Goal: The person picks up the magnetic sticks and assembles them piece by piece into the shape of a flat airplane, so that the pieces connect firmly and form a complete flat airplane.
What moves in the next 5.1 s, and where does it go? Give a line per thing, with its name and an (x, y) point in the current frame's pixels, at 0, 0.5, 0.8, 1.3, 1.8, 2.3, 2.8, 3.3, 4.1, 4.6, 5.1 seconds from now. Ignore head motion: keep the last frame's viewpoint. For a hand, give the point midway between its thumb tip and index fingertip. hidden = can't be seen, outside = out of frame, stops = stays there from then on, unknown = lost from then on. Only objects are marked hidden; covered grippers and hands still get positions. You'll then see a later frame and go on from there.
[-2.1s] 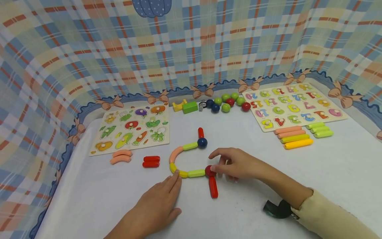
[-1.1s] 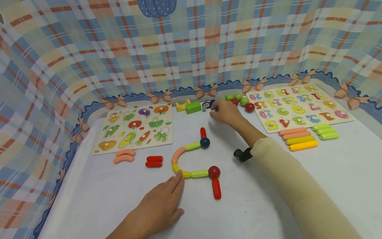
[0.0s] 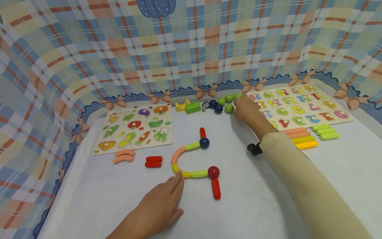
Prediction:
red magnetic ball: hidden (224, 116) (207, 116) (200, 122) (203, 124) stops
dark blue magnetic ball: (218, 109) (218, 109) (218, 109) (218, 109) (217, 111) (216, 113) (224, 138) (231, 198) (201, 200) (201, 234) (219, 204)
right hand: (238, 109) (223, 122) (203, 120) (198, 126) (210, 108) (216, 115) (222, 141) (226, 198) (205, 204) (199, 234) (216, 207)

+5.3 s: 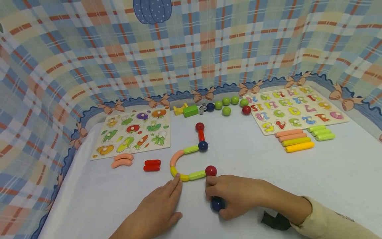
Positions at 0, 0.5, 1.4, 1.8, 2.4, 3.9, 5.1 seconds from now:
U-shaped magnetic stick assembly: (173, 168) (173, 168) (173, 168) (173, 166) (168, 163) (165, 162) (165, 161)
dark blue magnetic ball: (218, 204) (218, 203) (217, 202) (217, 203) (211, 198) (208, 195) (209, 196)
right hand: (215, 207) (213, 208) (211, 204) (207, 156) (199, 154) (193, 145) (136, 160)

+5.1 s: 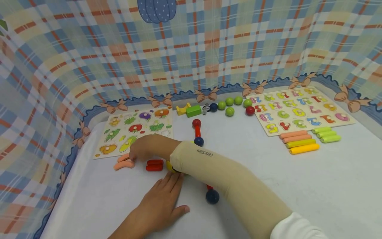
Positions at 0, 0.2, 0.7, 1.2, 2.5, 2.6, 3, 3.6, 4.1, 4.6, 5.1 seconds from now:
pink curved magnetic stick: (125, 157) (131, 159) (149, 151) (197, 115) (204, 117) stops
pink curved magnetic stick: (124, 164) (125, 170) (126, 172) (126, 172) (126, 172) (126, 172) (126, 172) (119, 182) (134, 190) (146, 188) (214, 174)
right hand: (139, 160) (144, 159) (154, 150) (196, 118) (203, 117) (201, 117) (163, 139) (133, 184) (136, 190) (151, 188) (213, 177)

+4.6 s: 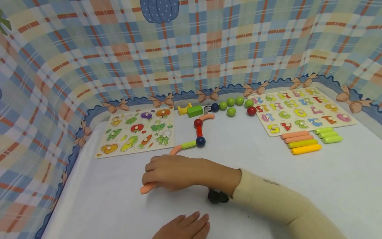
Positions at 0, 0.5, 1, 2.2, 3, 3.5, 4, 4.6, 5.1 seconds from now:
pink curved magnetic stick: (148, 187) (216, 174) (228, 193) (229, 202) (229, 203) (232, 203) stops
left hand: outside (211, 230) (212, 225) (215, 222) (215, 222) (203, 156) (201, 118) (204, 122) (205, 121)
right hand: (153, 187) (215, 176) (229, 194) (230, 204) (233, 201) (243, 123) (249, 109) (246, 112) (212, 111)

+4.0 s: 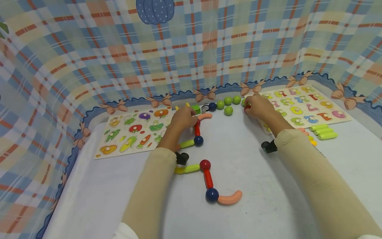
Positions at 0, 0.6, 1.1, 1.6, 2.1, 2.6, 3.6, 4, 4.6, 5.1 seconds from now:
dark blue magnetic ball: (213, 107) (213, 107) (211, 107) (213, 110) (216, 115) stops
red magnetic ball: (247, 110) (247, 110) (247, 110) (247, 110) (247, 114) (247, 117) (244, 187) stops
long orange-yellow magnetic stick: (314, 143) (314, 143) (314, 143) (314, 143) (314, 143) (314, 143) (314, 143) (297, 145) (290, 167) (228, 133)
left hand: (199, 118) (202, 121) (202, 121) (202, 119) (205, 119) (233, 205) (231, 200) (208, 150) (208, 126) (210, 125)
right hand: (246, 108) (243, 110) (209, 111) (212, 114) (241, 110) (243, 119) (253, 170) (295, 147) (278, 161) (228, 130)

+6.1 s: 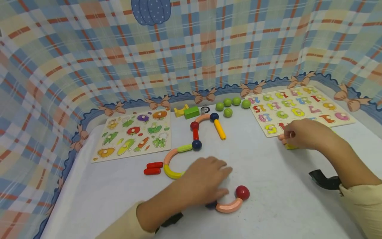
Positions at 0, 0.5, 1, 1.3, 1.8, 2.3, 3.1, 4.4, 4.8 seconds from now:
pink curved magnetic stick: (230, 207) (236, 205) (236, 205) (236, 205) (236, 205) hidden hidden (226, 216) (226, 216)
red magnetic ball: (242, 193) (244, 195) (243, 195) (243, 195) (243, 195) (243, 195) (246, 197) (243, 203) (244, 214)
long yellow magnetic stick: (291, 147) (292, 146) (273, 171) (239, 167) (238, 172) (238, 174) (236, 170) (236, 181) (238, 189)
green magnetic ball: (227, 113) (227, 113) (227, 113) (227, 113) (227, 113) (227, 113) (240, 131) (228, 159) (231, 166)
left hand: (229, 180) (233, 223) (233, 224) (233, 224) (232, 224) (235, 214) (248, 200) (215, 188) (215, 189)
right hand: (283, 142) (292, 146) (265, 167) (237, 161) (237, 165) (244, 140) (236, 131) (226, 162) (228, 168)

